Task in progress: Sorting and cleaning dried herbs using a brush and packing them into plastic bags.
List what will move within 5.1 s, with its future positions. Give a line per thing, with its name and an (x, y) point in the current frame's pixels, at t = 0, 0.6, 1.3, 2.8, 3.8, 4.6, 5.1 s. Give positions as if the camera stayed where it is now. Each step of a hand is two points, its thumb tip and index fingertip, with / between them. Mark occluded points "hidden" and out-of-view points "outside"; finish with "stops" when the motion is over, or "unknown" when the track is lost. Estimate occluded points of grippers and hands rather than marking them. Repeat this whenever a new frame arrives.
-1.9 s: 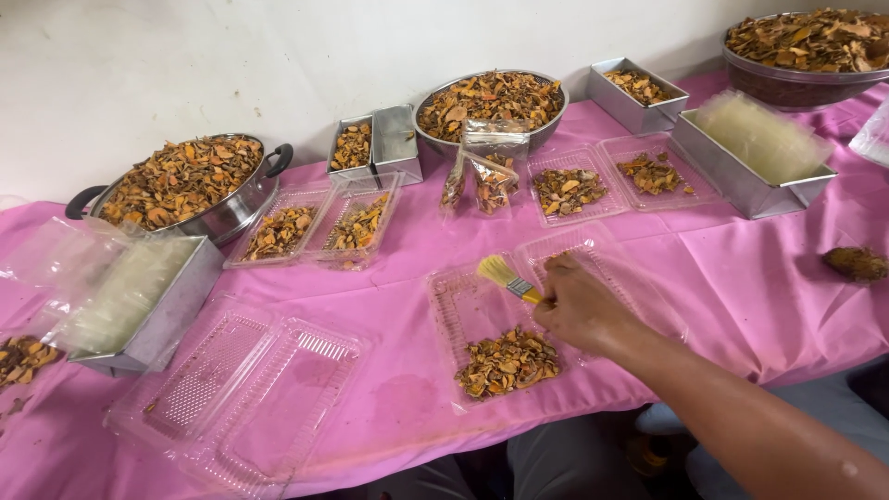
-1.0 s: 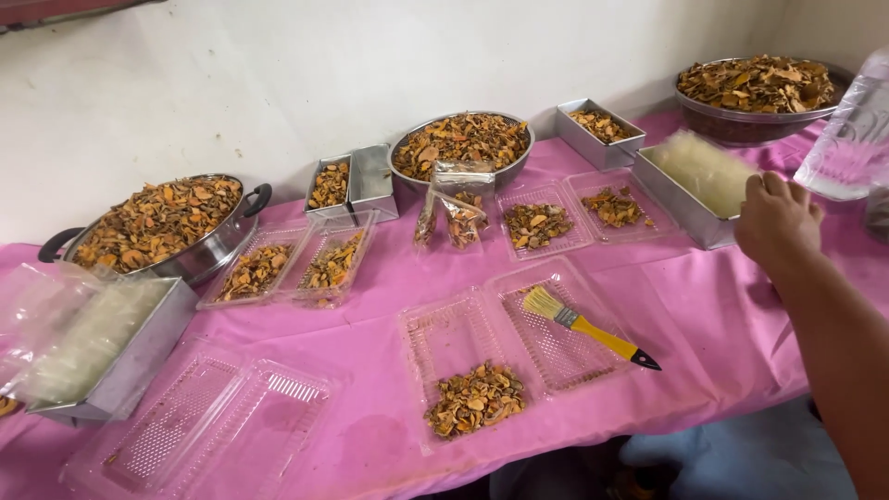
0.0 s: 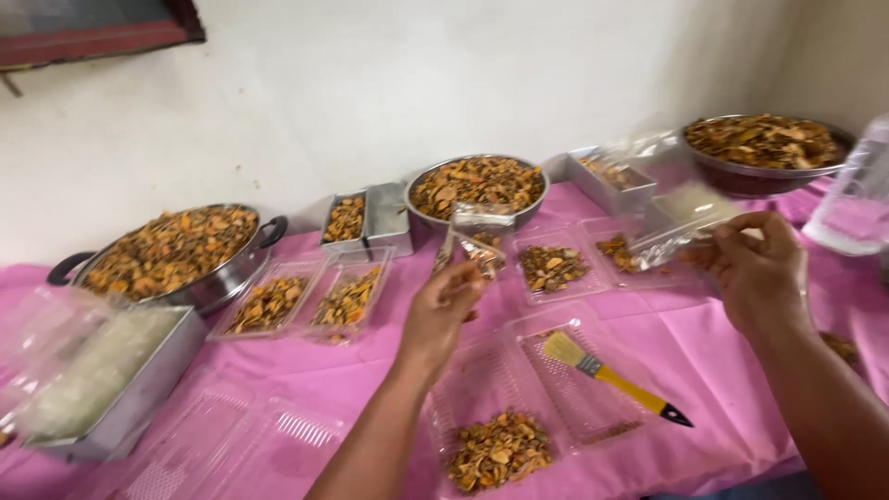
clear zip plastic bag: (667, 208) (456, 325) (469, 361) (489, 397) (484, 368) (390, 414) (327, 439)
left hand: (480, 289)/(472, 261) (515, 399)/(498, 279) (531, 410)/(510, 307) (450, 434)/(484, 411) (415, 392)/(401, 344) (460, 433)/(438, 351) (400, 457)/(408, 364)
right hand: (720, 231)/(733, 226) (526, 304)/(525, 299) (500, 368)/(495, 347) (557, 346)/(529, 338) (559, 370)/(525, 319) (509, 379)/(478, 359) (506, 455)/(474, 430)

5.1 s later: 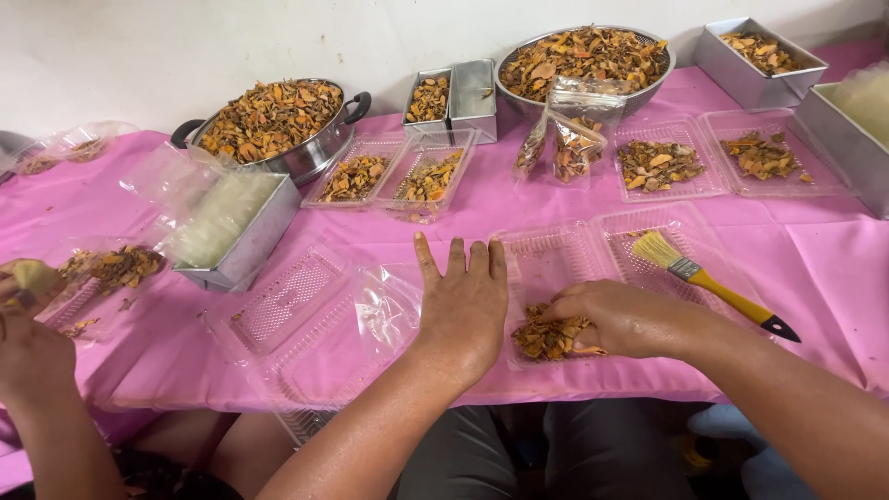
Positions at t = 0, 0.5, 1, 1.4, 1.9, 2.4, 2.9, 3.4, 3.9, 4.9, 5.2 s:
clear zip plastic bag: (410, 303) (412, 306) (442, 298) (467, 290) (516, 271) (463, 243) (428, 280) (428, 270) (461, 273) (454, 218) (472, 239)
small pile of dried orange herb slices: (556, 335) (553, 324) (561, 317) (566, 320) (557, 318) (557, 318) (547, 320) (555, 310) (561, 316) (542, 312) (535, 314)
left hand: (475, 330)/(491, 246) (495, 332)/(487, 249) (514, 320)/(496, 245) (538, 310)/(527, 244) (560, 297)/(505, 195) (477, 257)/(407, 155) (497, 291)/(503, 193) (489, 282)/(506, 196) (532, 287)/(531, 194) (471, 219)/(374, 127) (512, 268)/(464, 150)
right hand: (579, 348)/(547, 321) (562, 312)/(537, 303) (573, 271)/(553, 262) (560, 276)/(542, 260) (558, 232)/(535, 224) (578, 233)/(558, 216) (568, 324)/(547, 299) (564, 291)/(548, 277) (550, 255)/(534, 229) (527, 306)/(520, 255) (523, 326)/(516, 315)

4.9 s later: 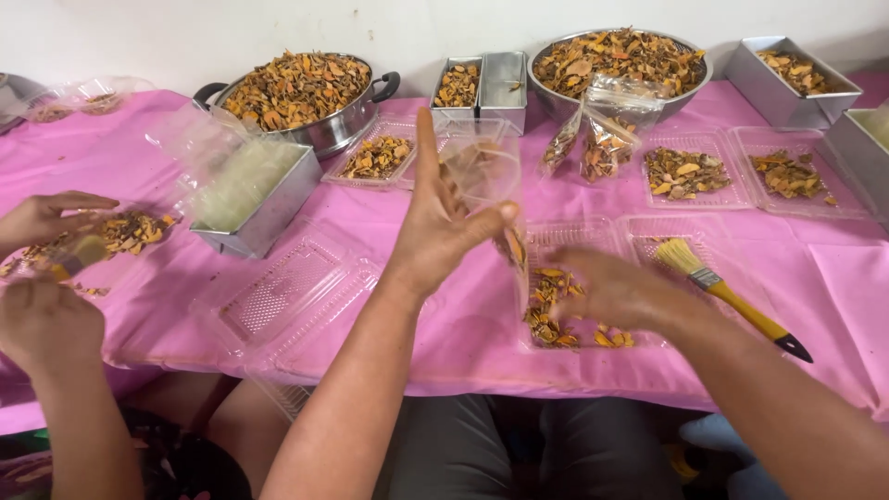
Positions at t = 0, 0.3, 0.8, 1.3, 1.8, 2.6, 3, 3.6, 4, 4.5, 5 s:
clear zip plastic bag: (496, 208) (506, 231) (472, 250) (482, 256) (495, 257) (564, 251) (559, 244) (562, 250) (503, 185) (511, 233) (479, 251)
small pile of dried orange herb slices: (563, 312) (553, 314) (559, 314) (594, 306) (595, 305) (599, 313) (599, 313) (599, 313) (599, 313) (594, 312) (597, 321)
left hand: (516, 210)/(423, 107) (542, 265)/(509, 140) (533, 261)/(575, 175) (541, 274)/(561, 181) (577, 276)/(575, 171) (596, 269)/(534, 143) (583, 256)/(503, 141) (586, 271)/(507, 155) (501, 184)/(395, 98) (556, 253)/(548, 128) (542, 266)/(583, 178)
right hand: (550, 305)/(545, 254) (540, 325)/(534, 313) (554, 315)/(545, 308) (589, 246)/(584, 223) (596, 237)/(586, 208) (620, 191)/(581, 179) (608, 180)/(579, 167) (599, 188)/(560, 185) (626, 235)/(594, 208) (598, 305)/(571, 279) (626, 330)/(583, 299)

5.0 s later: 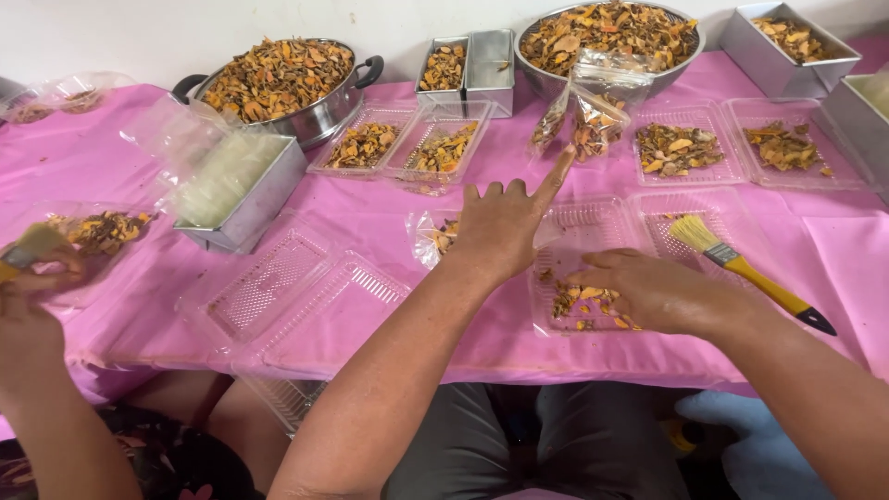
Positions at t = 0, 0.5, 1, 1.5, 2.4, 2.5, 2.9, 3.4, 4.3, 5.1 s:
clear zip plastic bag: (465, 236) (463, 242) (497, 243) (552, 218) (500, 190) (503, 188) (521, 192) (527, 201) (539, 207) (533, 217)
small pile of dried orange herb slices: (586, 301) (587, 293) (597, 291) (594, 297) (578, 285) (575, 285) (601, 292) (587, 291) (569, 279) (578, 273)
left hand: (529, 249)/(567, 157) (530, 266)/(567, 173) (575, 265)/(593, 163) (593, 236)/(523, 106) (539, 200)/(433, 82) (540, 201)/(446, 82) (546, 210)/(504, 105) (554, 222)/(516, 113) (563, 239)/(538, 124) (561, 238)/(552, 125)
right hand: (617, 309)/(573, 280) (589, 274)/(577, 262) (597, 231)/(594, 197) (603, 179)/(584, 158) (575, 276)/(564, 263) (577, 277)/(559, 259) (638, 295)/(630, 287) (637, 309)/(633, 334) (578, 320)/(572, 332) (588, 291)/(562, 255)

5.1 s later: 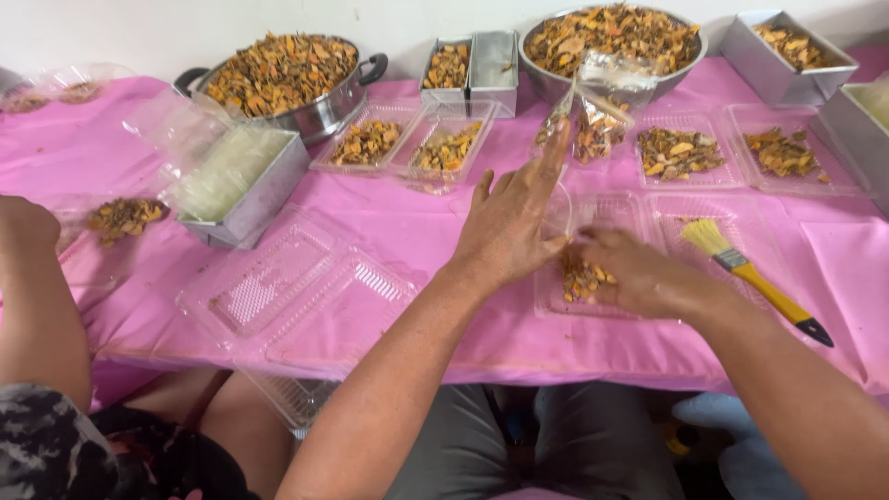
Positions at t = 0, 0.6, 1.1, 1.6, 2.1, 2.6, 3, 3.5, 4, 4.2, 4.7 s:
clear zip plastic bag: (542, 219) (549, 223) (554, 228) (545, 225) (556, 223) (569, 211) (570, 192) (539, 195) (543, 198) (552, 206) (552, 206)
small pile of dried orange herb slices: (583, 276) (584, 296) (594, 296) (582, 285) (603, 289) (601, 292) (601, 292) (585, 283) (582, 274) stops
left hand: (569, 241)/(565, 128) (565, 244)/(569, 130) (567, 249)/(575, 138) (573, 249)/(589, 136) (591, 253)/(588, 129) (602, 241)/(559, 118) (599, 217)/(495, 96) (584, 195)/(462, 85) (582, 218)/(492, 93) (587, 222)/(511, 97) (580, 232)/(533, 112)
right hand: (593, 295)/(567, 259) (582, 303)/(579, 299) (605, 309)/(573, 276) (584, 288)/(578, 292) (626, 191)/(622, 165) (596, 195)/(590, 163) (643, 144)/(634, 116) (600, 289)/(585, 280) (617, 297)/(605, 304) (613, 290)/(599, 295) (581, 290)/(565, 260)

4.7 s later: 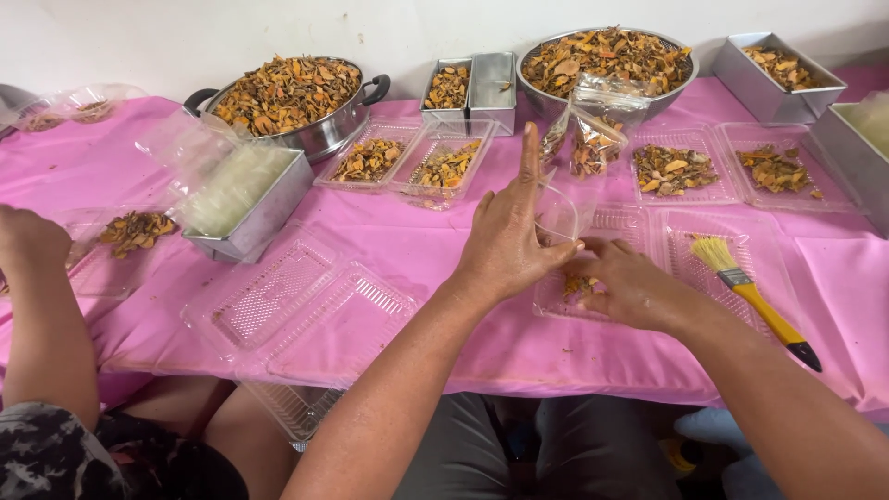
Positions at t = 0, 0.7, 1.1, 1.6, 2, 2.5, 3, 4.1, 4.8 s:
clear zip plastic bag: (549, 222) (561, 232) (553, 243) (546, 245) (568, 236) (549, 221) (553, 224) (555, 236) (572, 226)
small pile of dried orange herb slices: (579, 286) (570, 305) (575, 308) (642, 209) (578, 237) (544, 242) (546, 239) (546, 255) (571, 234)
left hand: (577, 247)/(529, 131) (583, 258)/(563, 135) (579, 263)/(587, 146) (591, 271)/(585, 148) (605, 254)/(551, 128) (579, 212)/(475, 100) (588, 226)/(498, 103) (593, 232)/(499, 110) (606, 243)/(525, 118)
right hand: (581, 304)/(564, 274) (576, 315)/(546, 296) (578, 306)/(564, 309) (625, 223)/(616, 209) (605, 201)/(586, 189) (586, 299)/(565, 277) (588, 290)/(571, 292) (620, 309)/(593, 304) (612, 163)/(605, 152)

